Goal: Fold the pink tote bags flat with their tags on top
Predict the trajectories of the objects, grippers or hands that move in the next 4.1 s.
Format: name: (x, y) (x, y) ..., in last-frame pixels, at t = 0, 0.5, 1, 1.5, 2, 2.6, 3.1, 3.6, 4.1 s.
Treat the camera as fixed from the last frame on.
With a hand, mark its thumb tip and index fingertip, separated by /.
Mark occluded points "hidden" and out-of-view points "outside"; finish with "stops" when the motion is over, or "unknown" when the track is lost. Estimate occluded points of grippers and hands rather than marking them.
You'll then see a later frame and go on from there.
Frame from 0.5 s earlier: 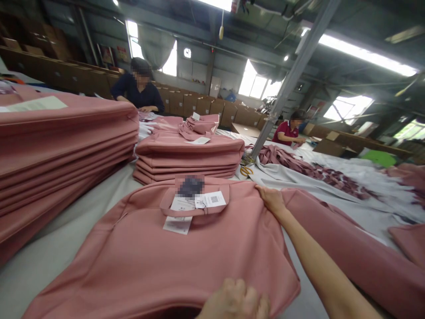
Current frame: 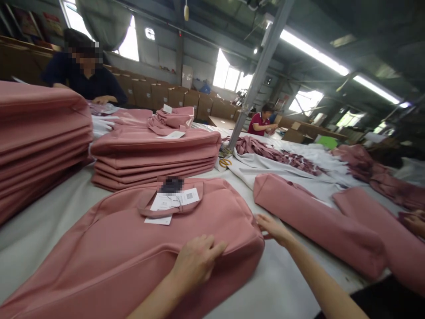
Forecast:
pink tote bag with black and white tags: (153, 248) (181, 249) (184, 278) (199, 261) (185, 263) (181, 260) (159, 269) (173, 242) (191, 236)
left hand: (211, 255)/(224, 248) (225, 273)/(226, 255) outside outside outside (130, 315)/(138, 275) (231, 259)/(229, 239) (230, 280)/(241, 249) (225, 273)/(232, 253)
right hand: (253, 213)/(252, 220) (269, 237)/(259, 237) (220, 280)/(217, 247) outside/(89, 299) (126, 300)/(132, 289) (176, 279)/(166, 273) (243, 308)/(235, 289) (240, 274)/(236, 260) (260, 216)/(254, 210)

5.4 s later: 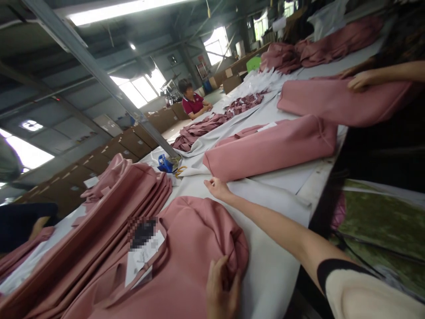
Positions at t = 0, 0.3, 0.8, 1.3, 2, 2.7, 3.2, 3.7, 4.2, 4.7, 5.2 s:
pink tote bag with black and white tags: (166, 270) (169, 274) (166, 281) (156, 305) outside outside outside outside outside outside (158, 314)
left hand: (236, 271)/(231, 260) (238, 267)/(229, 266) (226, 273)/(216, 242) (210, 282)/(208, 257) (224, 302)/(206, 272) (227, 288)/(220, 263) unknown
right hand: (206, 182)/(210, 189) (220, 223)/(230, 224) (236, 211)/(245, 224) (245, 253)/(254, 266) (230, 242)/(228, 246) (241, 252)/(235, 229) (240, 273)/(206, 277) (224, 239)/(211, 249) outside outside unknown

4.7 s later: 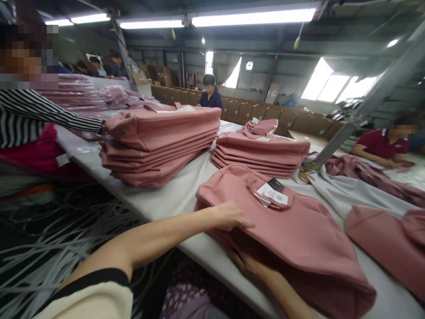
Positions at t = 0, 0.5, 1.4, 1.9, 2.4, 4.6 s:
pink tote bag with black and white tags: (282, 230) (262, 220) (256, 215) (248, 214) (247, 214) (254, 225)
left hand: (237, 223)/(254, 225) (227, 239)/(243, 239) (228, 246)/(246, 241) (293, 293)/(307, 282) (291, 280)/(295, 271) (258, 245)/(269, 225)

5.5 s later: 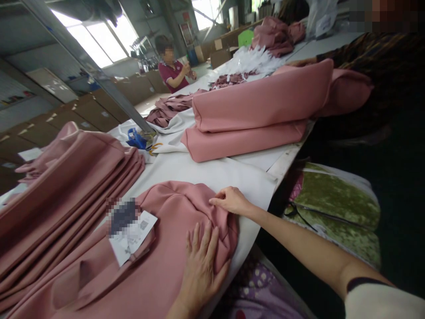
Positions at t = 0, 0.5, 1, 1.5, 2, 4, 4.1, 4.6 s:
pink tote bag with black and white tags: (136, 270) (136, 270) (135, 276) (133, 279) (118, 293) (154, 270) (156, 275) (153, 276)
right hand: (210, 201)/(214, 202) (210, 203)/(214, 204) (210, 198)/(213, 204) (211, 190)/(220, 197) (226, 223)/(217, 222) unknown

